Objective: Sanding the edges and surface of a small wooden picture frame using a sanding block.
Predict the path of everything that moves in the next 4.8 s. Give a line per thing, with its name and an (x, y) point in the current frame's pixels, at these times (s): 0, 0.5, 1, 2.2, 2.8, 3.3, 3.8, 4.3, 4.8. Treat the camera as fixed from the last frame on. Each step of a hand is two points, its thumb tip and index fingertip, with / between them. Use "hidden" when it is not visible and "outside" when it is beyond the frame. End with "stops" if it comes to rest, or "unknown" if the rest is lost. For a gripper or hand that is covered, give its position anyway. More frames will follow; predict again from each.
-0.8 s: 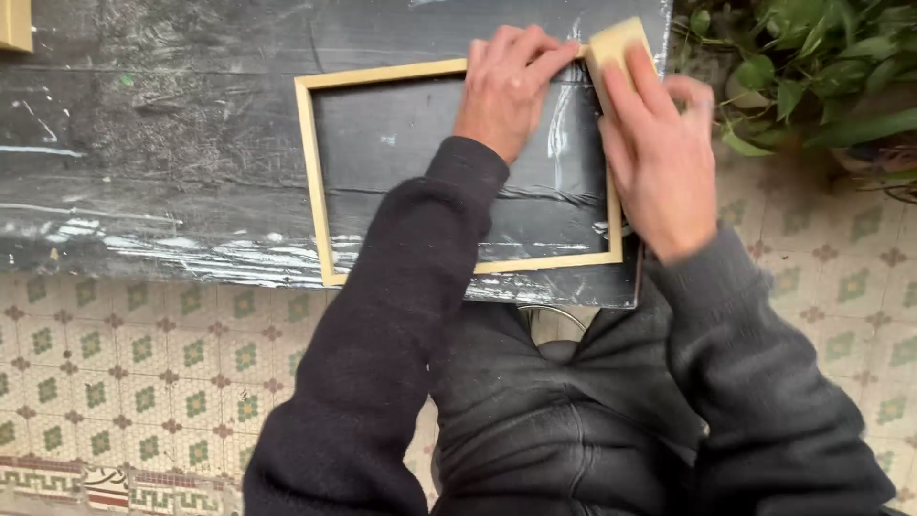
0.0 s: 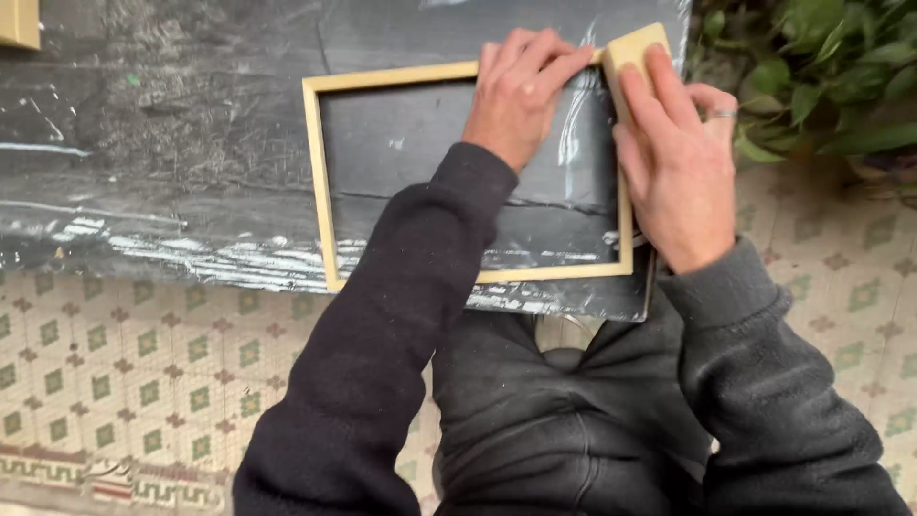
thin rectangular wooden picture frame: (470, 172) (467, 175) (478, 181) (575, 143) (540, 156) (535, 154) (540, 152) (530, 157) (539, 161)
wooden sanding block: (652, 107) (656, 174) (755, 156) (741, 59) (683, 118) (676, 236) (685, 298) (682, 310) (693, 317)
left hand: (561, 81)/(591, 54) (554, 71)/(587, 36) (552, 93)/(574, 57) (618, 25)/outside (579, 44)/outside (571, 43)/outside (569, 45)/outside (560, 51)/outside (558, 51)/outside
right hand: (624, 154)/(628, 94) (634, 194)/(634, 134) (722, 163)/(755, 107) (705, 69)/outside (651, 138)/(668, 64) (638, 221)/(643, 157) (650, 293)/(655, 234) (650, 311)/(646, 253) (656, 306)/(655, 256)

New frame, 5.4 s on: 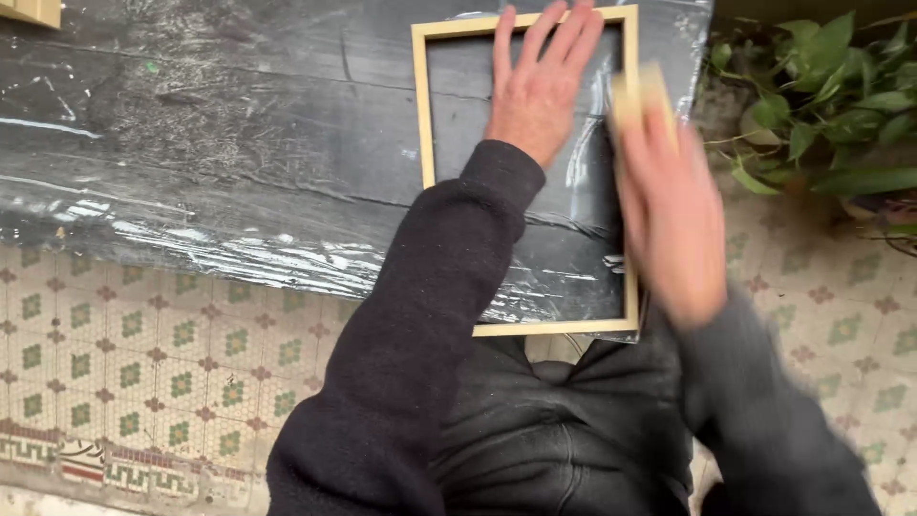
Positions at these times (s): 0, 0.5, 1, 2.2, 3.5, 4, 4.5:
thin rectangular wooden picture frame: (527, 176) (533, 180) (537, 174) (539, 177) (532, 181) (533, 204) (523, 227)
wooden sanding block: (652, 158) (658, 110) (669, 112) (676, 318) (658, 244) (780, 138) hidden
left hand: (549, 81)/(597, 11) (559, 82)/(602, 15) (560, 82)/(606, 14) (550, 75)/(600, 3) (562, 86)/(606, 20) (574, 106)/(603, 45) (402, 399)/(416, 416)
right hand: (628, 187)/(629, 131) (625, 140)/(643, 67) (633, 144)/(650, 75) (635, 297)/(639, 244) (634, 262)/(638, 201) (732, 123)/(762, 64) unknown

